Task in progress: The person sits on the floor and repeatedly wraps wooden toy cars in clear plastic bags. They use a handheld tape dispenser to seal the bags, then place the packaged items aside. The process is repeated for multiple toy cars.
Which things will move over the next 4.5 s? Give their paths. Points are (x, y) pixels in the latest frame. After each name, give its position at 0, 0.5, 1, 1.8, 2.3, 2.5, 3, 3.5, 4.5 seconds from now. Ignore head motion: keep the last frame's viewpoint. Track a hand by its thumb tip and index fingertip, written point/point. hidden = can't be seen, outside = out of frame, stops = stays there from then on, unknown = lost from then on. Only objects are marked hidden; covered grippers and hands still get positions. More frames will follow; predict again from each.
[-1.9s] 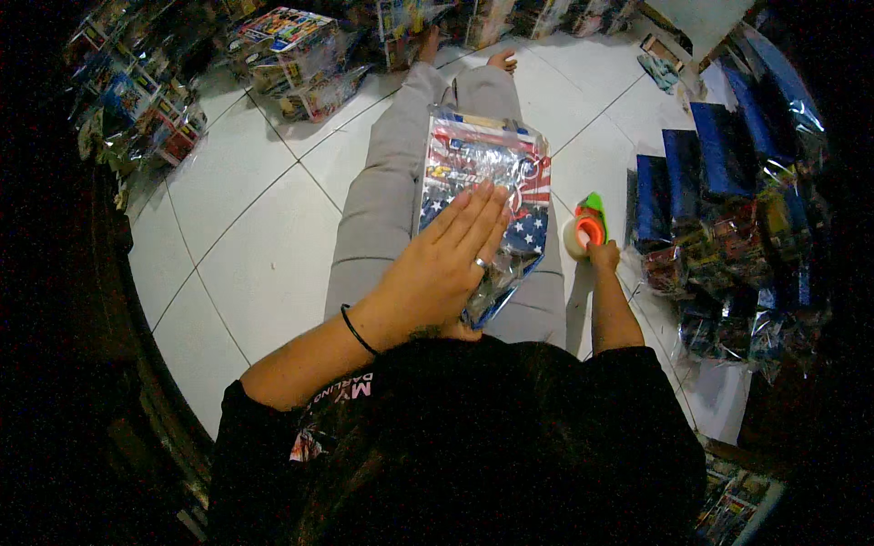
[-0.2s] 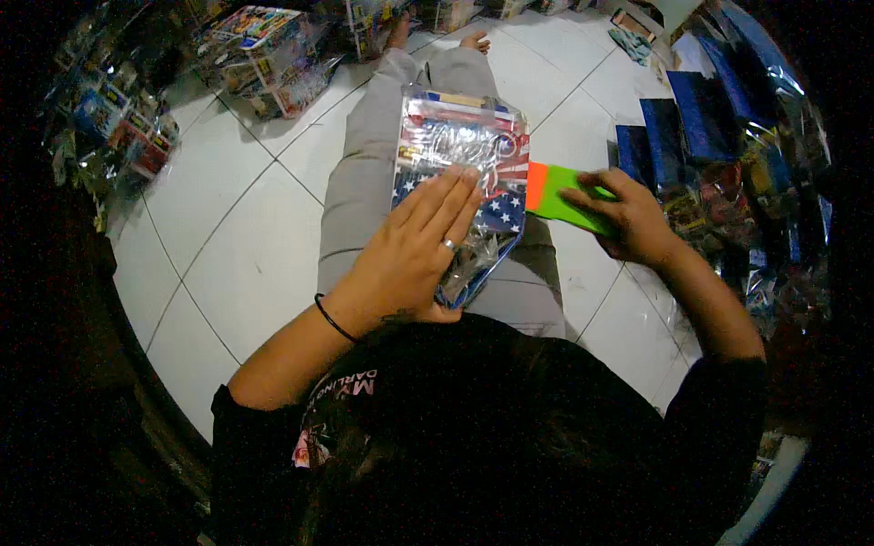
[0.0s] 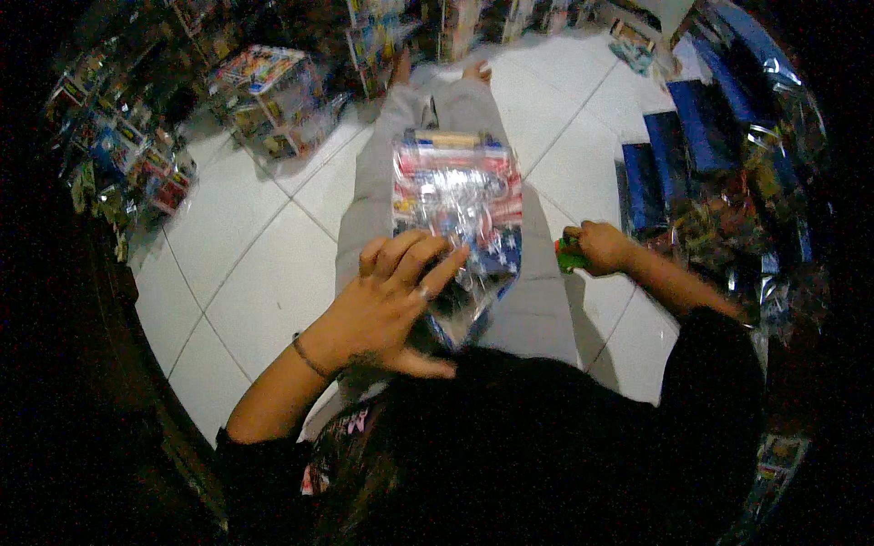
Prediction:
bagged toy truck with stars-and-stripes print: (457, 225) (457, 141) (460, 167) (471, 191) (466, 193) (471, 194) (473, 192) (477, 196) (472, 199)
green and orange tape dispenser: (569, 254) (574, 236) (574, 236) (574, 236) (574, 236) (574, 236) (585, 234) (538, 103) (632, 192)
left hand: (449, 341)/(472, 235) (489, 72)/(439, 80) (423, 159)/(410, 130) (431, 178)/(379, 136) (466, 260)/(478, 122) (460, 261)/(503, 144) (478, 283)/(489, 190) (478, 291)/(483, 209) (472, 290)/(486, 210)
right hand: (584, 256)/(574, 241) (591, 198)/(604, 182) (525, 91)/(465, 99) (464, 73)/(470, 24) (469, 260)/(470, 166) (526, 243)/(521, 172) (595, 232)/(603, 220) (583, 104)/(556, 46) (666, 220)/(645, 169)

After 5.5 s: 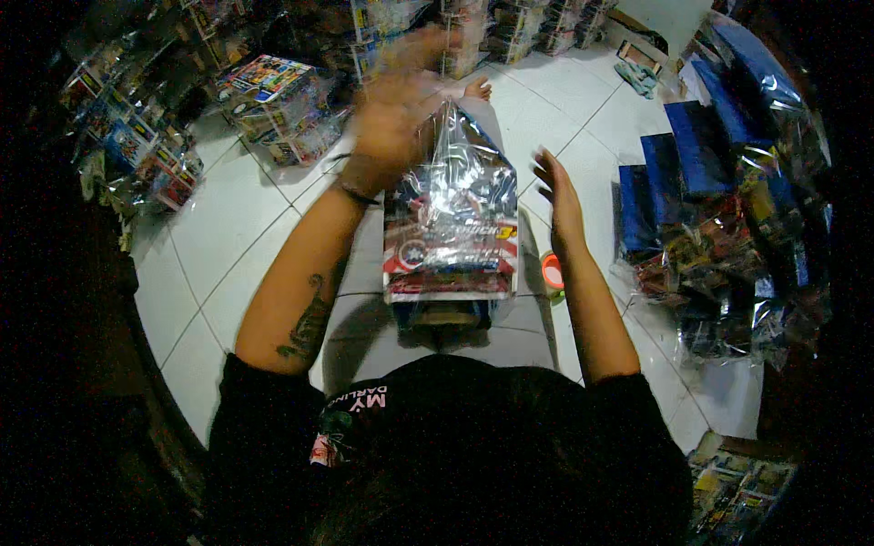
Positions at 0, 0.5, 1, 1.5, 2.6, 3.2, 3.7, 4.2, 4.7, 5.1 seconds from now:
bagged toy truck with stars-and-stripes print: (451, 218) (460, 202) (384, 239) (364, 235) (336, 248) (326, 249) (329, 248) (331, 248) (335, 252) (340, 252)
left hand: (468, 127)/(473, 99) (443, 231)/(380, 158) (469, 311)/(477, 261) (318, 220)/(312, 210) (306, 252)/(295, 236) (304, 195)/(309, 194) (313, 185)/(316, 189) (320, 195)/(316, 189) (327, 203)/(322, 195) (333, 209)/(327, 199)
right hand: (551, 174)/(541, 161) (496, 120)/(459, 136) (382, 164)/(379, 169) (345, 152)/(322, 113) (339, 185)/(345, 175) (333, 186)/(324, 175) (327, 184)/(334, 174) (345, 184)/(334, 170) (346, 190)/(339, 177) (363, 189)/(352, 179)

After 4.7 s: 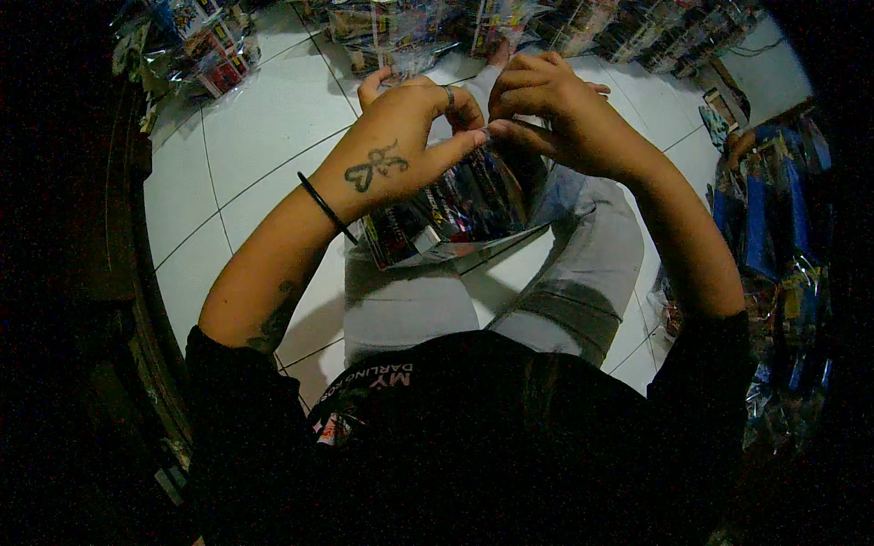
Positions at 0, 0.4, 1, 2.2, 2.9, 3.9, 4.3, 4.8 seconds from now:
left hand: (475, 143)/(463, 130) (474, 152)/(465, 136) (440, 166)/(431, 145) (404, 174)/(389, 145) (465, 158)/(459, 146) (457, 161)/(451, 149) (459, 163)/(454, 151) (438, 178)/(434, 168)
right hand: (501, 137)/(498, 119) (513, 142)/(508, 128) (500, 147)/(494, 137) (506, 150)/(497, 137) (502, 156)/(497, 142) (504, 150)/(497, 137) (499, 165)/(482, 150) (513, 167)/(499, 145)

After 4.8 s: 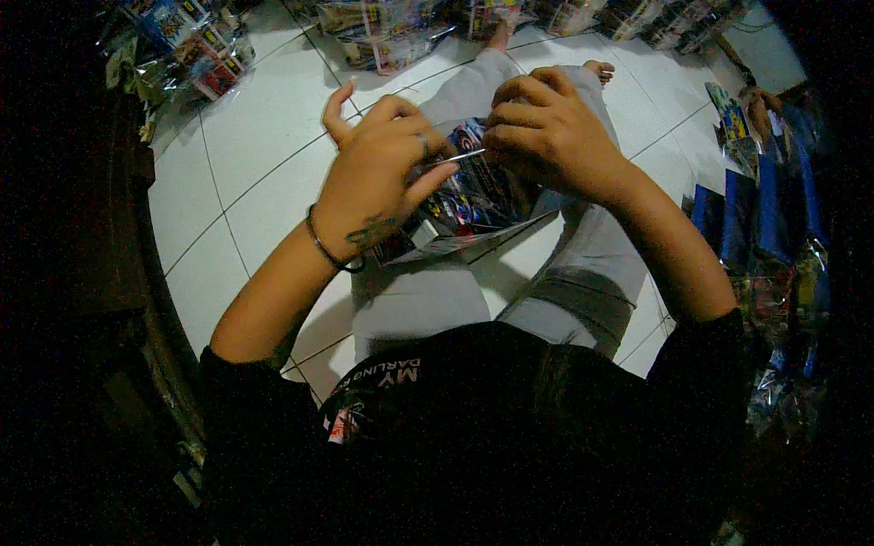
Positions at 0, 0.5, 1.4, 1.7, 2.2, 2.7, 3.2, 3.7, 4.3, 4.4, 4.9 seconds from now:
bagged toy truck with stars-and-stripes print: (462, 194) (465, 193) (469, 187) (453, 186) (469, 181) (464, 179) (493, 178) (497, 171) (500, 157) (500, 163) (490, 129)
green and orange tape dispenser: hidden hidden (636, 251) (636, 251) (636, 251) (636, 251) (683, 177) (434, 124) (519, 257) (542, 299) (516, 300)
left hand: (436, 168)/(431, 159) (458, 159)/(455, 144) (448, 172)/(443, 160) (410, 197)/(405, 192) (417, 197)/(414, 186) (433, 262)/(439, 188) (465, 263)/(464, 205) (465, 261)/(457, 225) (467, 260)/(463, 216) (469, 262)/(466, 209) (460, 218)/(439, 166)
right hand: (515, 152)/(499, 130) (501, 145)/(491, 131) (535, 149)/(521, 132) (489, 185)/(470, 156) (460, 232)/(439, 200) (615, 233)/(646, 225) (686, 195)/(687, 183) (411, 97)/(422, 74) (566, 280)/(556, 213) (576, 322)/(571, 262) (534, 323)/(527, 286)

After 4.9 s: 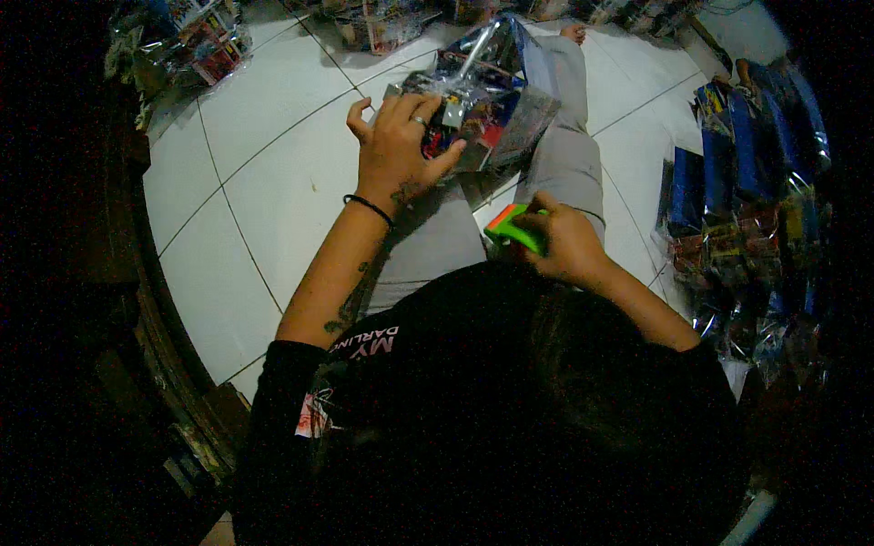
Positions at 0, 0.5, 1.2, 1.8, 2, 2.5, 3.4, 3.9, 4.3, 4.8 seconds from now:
bagged toy truck with stars-and-stripes print: (478, 98) (458, 125) (456, 133) (474, 126) (473, 115) (459, 130) outside stops
green and orange tape dispenser: (516, 229) (617, 206) (610, 204) stops
left hand: (460, 150)/(441, 102) (460, 208)/(484, 176) (397, 113)/(403, 119) (476, 166)/(430, 73) (452, 174)/(402, 98) (328, 110)/(316, 106) outside unknown
right hand: (535, 257)/(524, 224) (623, 212)/(631, 209) (538, 85)/(553, 63) (541, 87)/(543, 75) (547, 68)/(546, 74) (591, 138)/(545, 115) outside unknown

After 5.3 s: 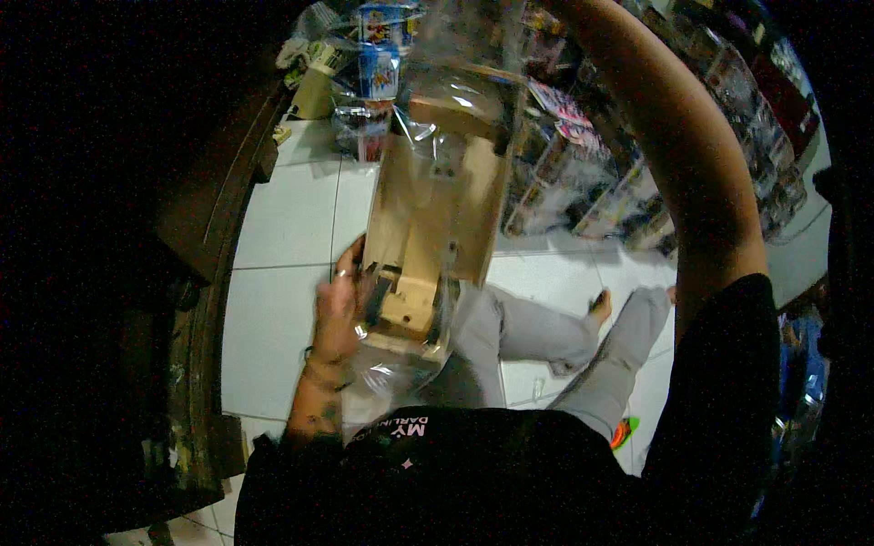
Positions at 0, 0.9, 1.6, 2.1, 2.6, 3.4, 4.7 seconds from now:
bagged toy truck with red-orange print: (434, 205) (665, 423) (663, 378) (596, 340) (590, 341) (589, 342) (644, 399)
left hand: (334, 285)/(364, 245) (526, 288)/(497, 290) (613, 317)/(607, 308) (520, 248)/(531, 256) (497, 244)/(508, 252) (502, 251)/(512, 259) (580, 367)/(589, 335)
right hand: outside (789, 319)/(793, 313) (657, 374)/(669, 313) (691, 320)/(689, 309) (637, 374)/(619, 368) (636, 383)/(614, 382) (694, 323)/(700, 304)

